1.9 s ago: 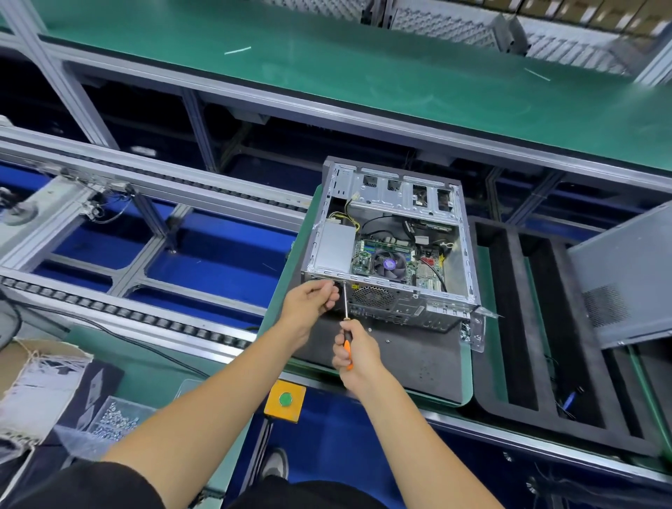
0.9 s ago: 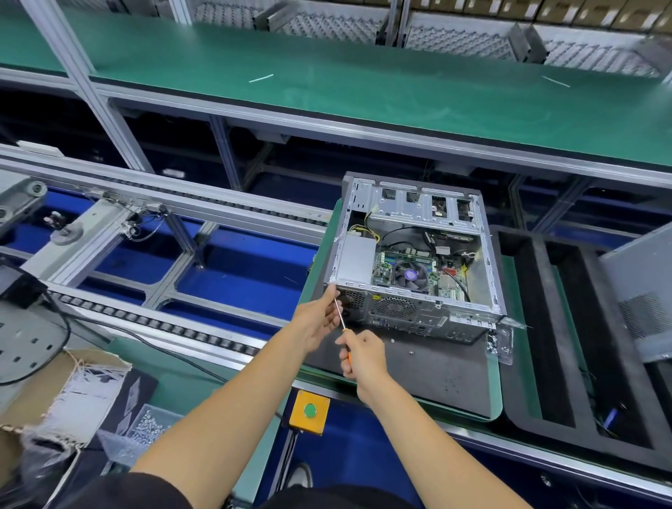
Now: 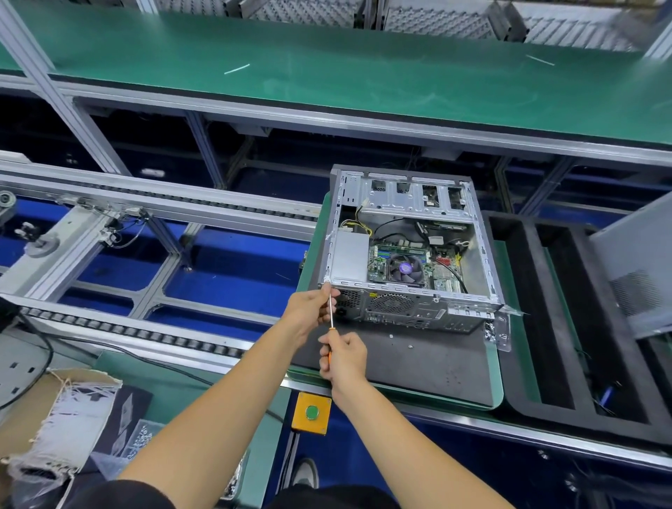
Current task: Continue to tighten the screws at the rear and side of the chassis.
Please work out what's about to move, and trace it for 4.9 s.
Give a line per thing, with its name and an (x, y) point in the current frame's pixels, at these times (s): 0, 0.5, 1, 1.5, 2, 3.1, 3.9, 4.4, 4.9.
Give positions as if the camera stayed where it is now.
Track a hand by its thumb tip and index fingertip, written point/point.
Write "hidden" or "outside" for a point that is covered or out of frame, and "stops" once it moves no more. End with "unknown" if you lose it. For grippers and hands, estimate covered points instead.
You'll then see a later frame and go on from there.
orange and black screwdriver: (332, 329) (333, 328) (329, 331) (328, 331) (329, 332) (328, 331) (328, 331) (392, 350) (413, 357)
small silver screw: (391, 336) (391, 336) (391, 336) (391, 336) (391, 336) (391, 336) (391, 336) (379, 335) (366, 335)
left hand: (328, 285)/(339, 296) (328, 291)/(338, 296) (333, 297)/(336, 298) (329, 298)/(337, 301) (335, 294)/(334, 299) (342, 297)/(335, 301) (334, 298)/(333, 299) (388, 346)/(389, 335) (387, 328)/(384, 332)
right hand: (325, 340)/(328, 345) (327, 337)/(327, 341) (318, 342)/(324, 344) (319, 340)/(313, 344) (326, 340)/(319, 342) (323, 338)/(319, 343) (321, 340)/(317, 343) (390, 366)/(390, 364) (414, 373)/(415, 373)

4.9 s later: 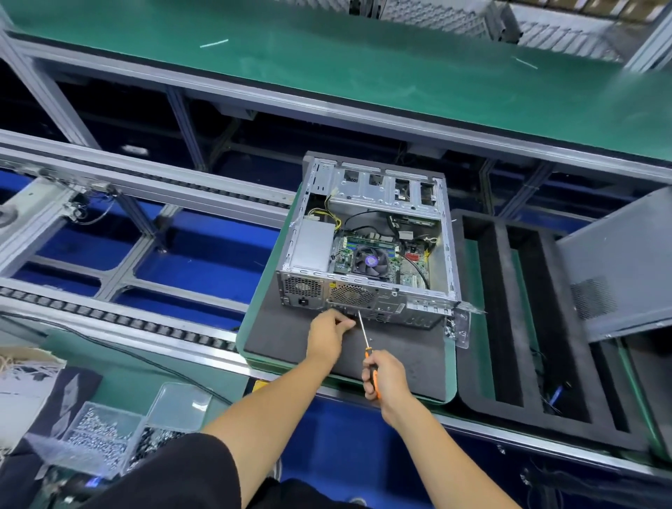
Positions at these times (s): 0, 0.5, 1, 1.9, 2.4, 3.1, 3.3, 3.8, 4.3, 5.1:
orange and black screwdriver: (369, 349) (328, 353) (316, 352) (318, 356) (319, 352) (321, 344) (321, 343) (320, 343) (319, 345) (316, 353)
small silver screw: (321, 326) (308, 325) (294, 324) hidden hidden hidden hidden hidden hidden (307, 324)
left hand: (348, 320)/(345, 324) (305, 317)/(305, 319) (295, 316)/(299, 321) (315, 322)/(314, 324) (318, 319)/(319, 322) (323, 316)/(322, 316) (323, 316)/(322, 316) (323, 319)/(322, 313) (319, 319)/(319, 314) (307, 315)/(310, 313)
right hand: (368, 366)/(368, 365) (333, 366)/(335, 367) (320, 360)/(320, 365) (321, 363)/(317, 372) (320, 357)/(316, 370) (322, 347)/(321, 356) (324, 346)/(321, 356) (322, 346)/(321, 356) (322, 346)/(322, 355) (319, 355)/(322, 366)

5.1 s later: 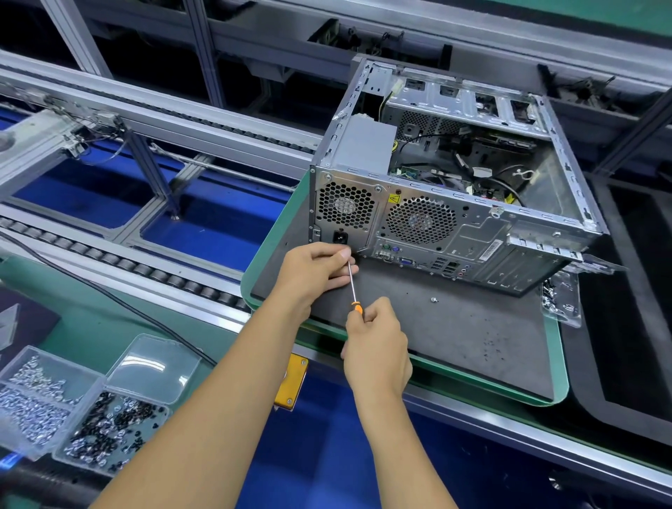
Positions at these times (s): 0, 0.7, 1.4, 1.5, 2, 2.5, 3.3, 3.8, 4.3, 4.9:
left hand: (345, 254)/(349, 253) (343, 257)/(353, 254) (361, 274)/(358, 277) (362, 274)/(363, 278) (360, 272)/(361, 277) (359, 271)/(362, 276) (363, 271)/(344, 255) (363, 272)/(348, 267) (369, 275)/(348, 270) (371, 299)/(344, 279)
right hand: (360, 310)/(365, 325) (363, 311)/(370, 327) (367, 301)/(367, 314) (365, 297)/(364, 308) (363, 295)/(364, 306) (365, 297)/(363, 306) (347, 305)/(364, 309) (364, 300)/(357, 313) (355, 307)/(362, 318) (349, 311)/(358, 326)

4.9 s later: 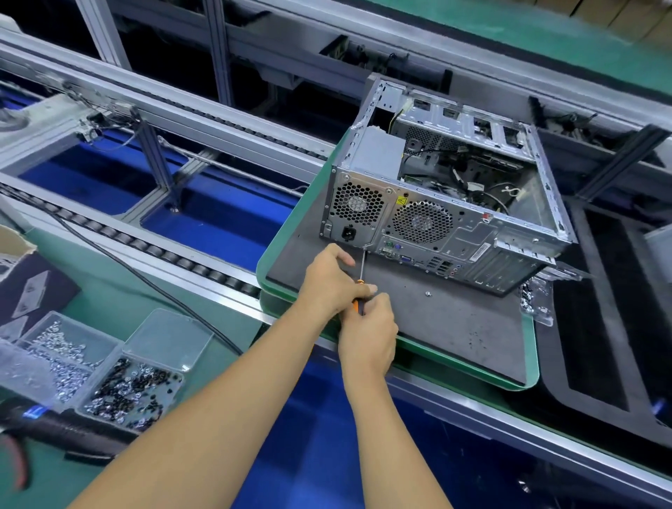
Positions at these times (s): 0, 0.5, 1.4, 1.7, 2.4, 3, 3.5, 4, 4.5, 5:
orange and black screwdriver: (360, 283) (352, 281) (349, 278) (349, 289) (348, 307) (354, 306) (352, 309) (349, 304) (346, 306) (391, 331)
small silver screw: (365, 248) (364, 248) (365, 249) (364, 254) (363, 269) (364, 269) (365, 269) (365, 270) (364, 268) (370, 268)
left hand: (374, 288)/(352, 269) (336, 288)/(364, 319) (341, 276)/(334, 299) (341, 295)/(339, 312) (344, 310)/(335, 324) (353, 308)/(342, 315) (352, 309)/(351, 320) (348, 302)/(334, 314) (340, 305)/(335, 321) (394, 332)/(390, 318)
right hand: (354, 296)/(362, 310) (353, 286)/(352, 300) (414, 213)/(426, 210) (415, 220)/(428, 215) (409, 229)/(423, 226) (409, 229)/(428, 226) (409, 226)/(427, 224) (409, 228)/(416, 224) (412, 230)/(424, 227) (410, 228)/(425, 224)

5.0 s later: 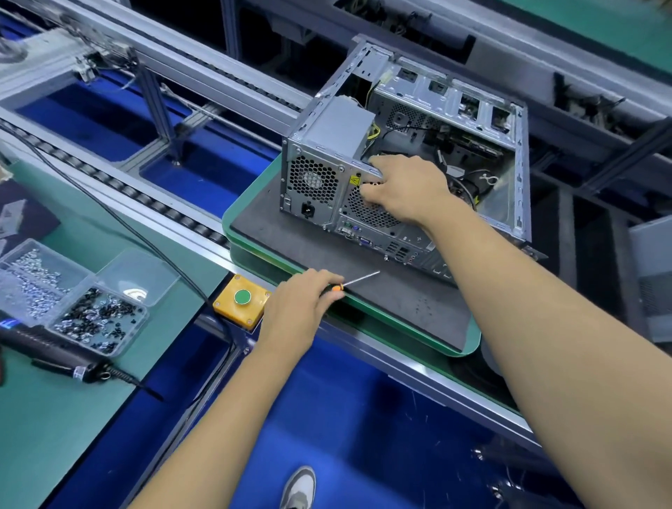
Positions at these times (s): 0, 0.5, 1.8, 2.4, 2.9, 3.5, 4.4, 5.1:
orange and black screwdriver: (338, 288) (343, 262) (251, 268) (260, 247) (250, 240) (246, 241) (247, 242) (252, 247)
small silver screw: (385, 258) (385, 258) (282, 224) (304, 214) (306, 210) (308, 216) (301, 213) (301, 218)
left hand: (340, 288)/(340, 276) (345, 262)/(342, 256) (248, 271)/(254, 264) (255, 250)/(262, 243) (245, 241)/(253, 236) (242, 244)/(249, 238) (241, 243)/(250, 240) (241, 243)/(256, 250)
right hand: (367, 189)/(382, 188) (365, 187)/(377, 185) (301, 232)/(300, 230) (297, 214)/(292, 213) (299, 211)/(301, 207) (297, 208)/(291, 212) (289, 207)/(281, 209) (285, 208)/(283, 211)

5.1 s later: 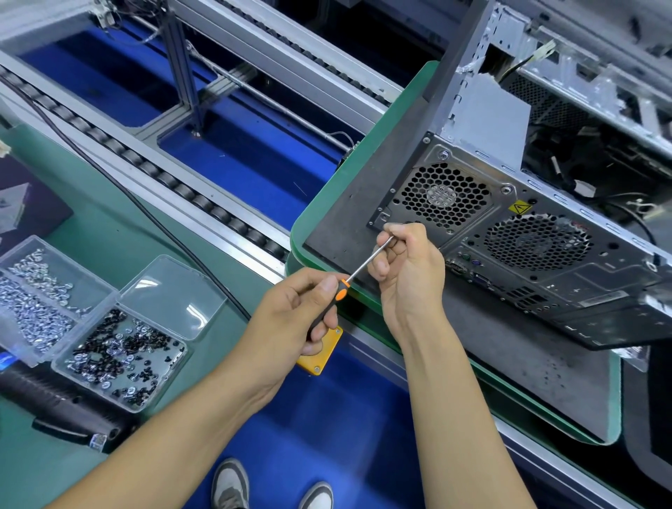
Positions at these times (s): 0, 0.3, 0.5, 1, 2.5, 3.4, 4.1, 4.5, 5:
orange and black screwdriver: (345, 283) (350, 283) (344, 287) (339, 286) (339, 262) (342, 261) (344, 264) stops
small silver screw: (394, 237) (388, 230) (383, 232) (381, 227) (383, 218) stops
left hand: (333, 278)/(348, 286) (336, 281)/(353, 292) (332, 285)/(347, 293) (327, 284)/(341, 290) (338, 265)/(345, 260) (340, 263)/(347, 261) (348, 277)/(336, 280) (357, 271)/(342, 264) (346, 266)/(346, 283)
right hand: (385, 226)/(386, 233) (383, 225)/(378, 225) (381, 228)/(375, 225) (390, 227)/(370, 222) (367, 240)/(354, 246) (369, 239)/(355, 245) (371, 239)/(359, 244) (370, 238)/(356, 239) (374, 238)/(355, 237)

